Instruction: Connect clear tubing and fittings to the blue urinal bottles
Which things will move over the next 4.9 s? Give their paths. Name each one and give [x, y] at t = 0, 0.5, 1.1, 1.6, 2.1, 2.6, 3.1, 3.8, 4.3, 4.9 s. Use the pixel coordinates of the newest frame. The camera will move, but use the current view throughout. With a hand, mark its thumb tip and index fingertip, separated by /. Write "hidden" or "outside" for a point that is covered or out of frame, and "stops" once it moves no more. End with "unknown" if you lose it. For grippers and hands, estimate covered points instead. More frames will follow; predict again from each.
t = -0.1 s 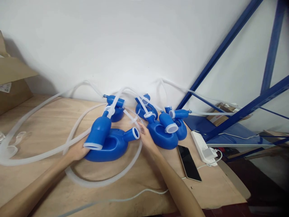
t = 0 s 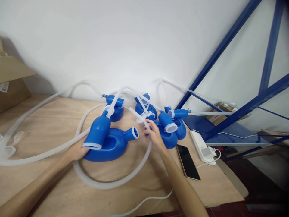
clear tubing with white screw cap: [84, 178] [92, 172] [91, 172] [74, 191] [71, 193] [65, 200] [56, 201] [67, 185] [69, 184] [69, 184]
right hand: [145, 131]/[143, 121] [157, 131]/[154, 131] [139, 130]/[138, 132] [129, 137]/[130, 125] [130, 137]/[129, 124] [123, 142]/[130, 124] [126, 135]/[130, 122] [125, 135]/[125, 137] [126, 135]/[126, 136] [127, 137]/[124, 138]

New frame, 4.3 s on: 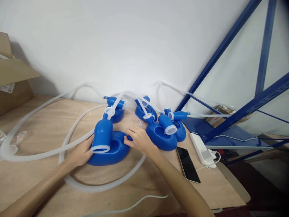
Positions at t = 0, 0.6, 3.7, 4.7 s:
blue oval urinal bottle: [111, 151] [111, 150] [125, 148] [125, 148]
blue funnel cup with handle: [103, 136] [103, 136] [114, 142] [140, 132]
clear tubing with white screw cap: [70, 181] [70, 182] [92, 170] [92, 170]
translucent lid with strap: [11, 149] [11, 149] hidden [124, 138]
right hand: [126, 136]/[127, 137] [127, 137]/[124, 139] [112, 152]/[109, 132] [129, 140]/[129, 133]

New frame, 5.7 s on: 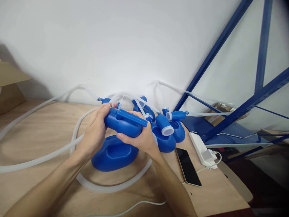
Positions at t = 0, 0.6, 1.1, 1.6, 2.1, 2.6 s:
blue funnel cup with handle: [124, 123] [127, 127] [131, 125] [116, 130] [121, 135] [123, 136]
translucent lid with strap: [107, 113] [110, 122] [113, 121] [104, 127] [111, 127] [117, 130]
left hand: [108, 102]/[115, 104] [115, 124]/[122, 100] [121, 129]/[125, 97] [113, 123]/[124, 117] [121, 133]/[130, 126] [123, 135]/[135, 130]
right hand: [115, 136]/[124, 112] [133, 129]/[122, 116] [131, 133]/[126, 114] [135, 120]/[134, 101] [130, 120]/[129, 125] [133, 123]/[132, 126]

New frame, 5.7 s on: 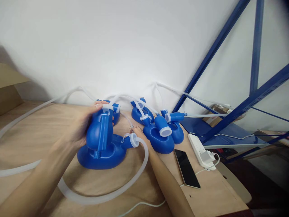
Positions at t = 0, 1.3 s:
blue funnel cup with handle: [99, 131] [113, 157]
translucent lid with strap: [105, 107] [116, 127]
left hand: [107, 105]/[108, 104] [114, 139]/[113, 119]
right hand: [132, 134]/[129, 134] [104, 160]/[108, 130]

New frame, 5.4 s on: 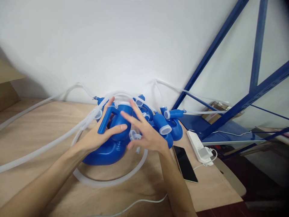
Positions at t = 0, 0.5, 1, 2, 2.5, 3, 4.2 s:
blue funnel cup with handle: [119, 122] [103, 109] [110, 113] hidden hidden [112, 113] [105, 117]
clear tubing with white screw cap: [81, 177] [73, 179] [73, 181] [78, 178] [79, 179] [81, 177] [83, 173]
translucent lid with strap: [124, 104] [101, 92] [108, 98] hidden hidden [89, 106] [75, 119]
left hand: [125, 125]/[113, 97] [109, 119]/[96, 89] [115, 123]/[103, 99] unknown
right hand: [124, 141]/[120, 112] [140, 144]/[135, 142] [137, 130]/[134, 132] [130, 111]/[128, 120] [140, 105]/[131, 117] [143, 106]/[141, 118] [144, 109]/[142, 114]

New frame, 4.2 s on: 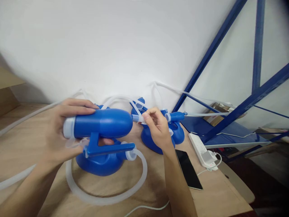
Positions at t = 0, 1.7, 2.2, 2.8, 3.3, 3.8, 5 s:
blue funnel cup with handle: [102, 124] hidden hidden [115, 137] [121, 138] hidden [115, 120]
clear tubing with white screw cap: [76, 189] [83, 187] [81, 189] [79, 189] [79, 190] [78, 191] [77, 193]
translucent lid with strap: [69, 128] hidden hidden [87, 144] [99, 145] hidden [94, 119]
right hand: [143, 115]/[141, 119] [142, 118]/[138, 115] [140, 124]/[143, 119] [139, 119]/[142, 121] [137, 116]/[140, 118] [138, 114]/[140, 116] [135, 122]/[131, 115]

